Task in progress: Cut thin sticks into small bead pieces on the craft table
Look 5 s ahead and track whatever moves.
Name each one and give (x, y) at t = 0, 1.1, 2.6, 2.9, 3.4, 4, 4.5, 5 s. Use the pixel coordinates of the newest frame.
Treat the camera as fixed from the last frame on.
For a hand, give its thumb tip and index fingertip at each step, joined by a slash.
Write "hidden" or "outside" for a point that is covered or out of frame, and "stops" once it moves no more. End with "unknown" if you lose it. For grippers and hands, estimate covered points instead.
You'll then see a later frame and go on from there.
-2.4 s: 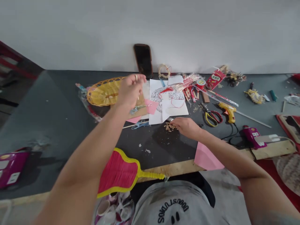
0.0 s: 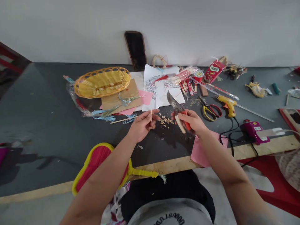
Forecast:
red-handled pruning shears: (178, 113) (166, 120) (167, 124) stops
left hand: (156, 115)/(158, 111) (152, 114)/(150, 119) (156, 119)/(156, 124) (157, 119)/(157, 125) (159, 121)/(156, 125) (160, 121)/(159, 123) (158, 124)/(157, 125) (159, 121)/(155, 122)
right hand: (177, 114)/(176, 116) (176, 126)/(172, 126) (176, 129)/(167, 117) (177, 130)/(168, 122) (175, 129)/(167, 116) stops

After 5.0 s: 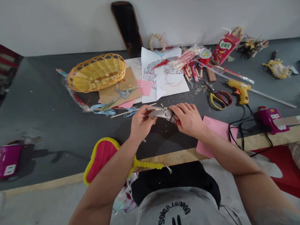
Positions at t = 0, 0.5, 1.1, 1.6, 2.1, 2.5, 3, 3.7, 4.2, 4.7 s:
left hand: (159, 113)/(156, 115) (160, 115)/(156, 118) (157, 117)/(156, 118) (159, 115)/(160, 119) (156, 117)/(158, 118) (160, 114)/(160, 117) (156, 118)/(156, 117) (156, 118)/(160, 119) (158, 119)/(159, 120) (159, 118)/(159, 120)

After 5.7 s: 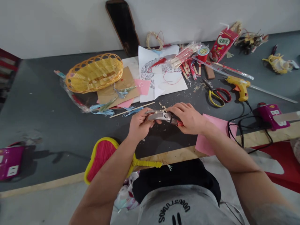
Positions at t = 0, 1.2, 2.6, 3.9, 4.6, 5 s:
red-handled pruning shears: (168, 117) (172, 104) (167, 114) stops
short thin wooden stick: hidden (147, 105) (151, 109) (153, 109) (154, 111) hidden
left hand: (157, 115)/(157, 119) (150, 105)/(150, 107) (156, 110)/(156, 114) (157, 111)/(157, 114) (156, 113)/(159, 118) (156, 111)/(154, 115)
right hand: (178, 122)/(166, 111) (179, 112)/(172, 98) (175, 120)/(164, 107) (177, 120)/(166, 110) (176, 122)/(165, 111) (175, 120)/(165, 108)

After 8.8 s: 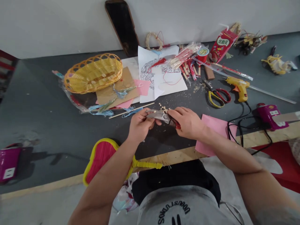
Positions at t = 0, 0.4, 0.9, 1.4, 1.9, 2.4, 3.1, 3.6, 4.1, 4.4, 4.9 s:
red-handled pruning shears: (167, 118) (170, 110) (181, 97) (182, 103) stops
left hand: (158, 115)/(156, 120) (157, 111)/(157, 114) (156, 109)/(154, 112) (152, 108)/(153, 111) (149, 108)/(152, 110) (146, 104)/(148, 107) (146, 104)/(146, 106) (146, 104)/(146, 106) (152, 108)/(152, 106) (158, 113)/(160, 112) (159, 113)/(160, 114)
right hand: (176, 123)/(167, 115) (176, 116)/(171, 108) (180, 107)/(182, 94) (168, 68)/(163, 67) (157, 53)/(155, 55) (160, 96)/(157, 99) (168, 99)/(158, 97) (167, 103)/(158, 102) (168, 108)/(161, 109) (186, 109)/(178, 110) (181, 114)/(179, 114)

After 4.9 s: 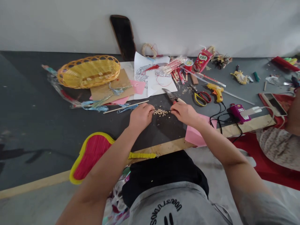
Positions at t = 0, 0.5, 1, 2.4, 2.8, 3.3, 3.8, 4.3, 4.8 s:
red-handled pruning shears: (173, 98) (173, 98) (174, 97) (160, 101) (157, 103) (158, 104) (158, 106) stops
short thin wooden stick: hidden hidden (146, 100) (135, 94) (139, 100) (141, 101) (142, 99) stops
left hand: (152, 110)/(153, 111) (151, 107)/(152, 105) (146, 101)/(149, 101) (140, 95)/(141, 100) (143, 97)/(144, 104) (143, 99)/(145, 106) (143, 100)/(147, 108) stops
right hand: (173, 110)/(171, 111) (163, 108)/(161, 110) (175, 103)/(179, 102) (169, 109)/(162, 106) (167, 111)/(161, 109) (166, 111)/(160, 109) (164, 113)/(158, 102) stops

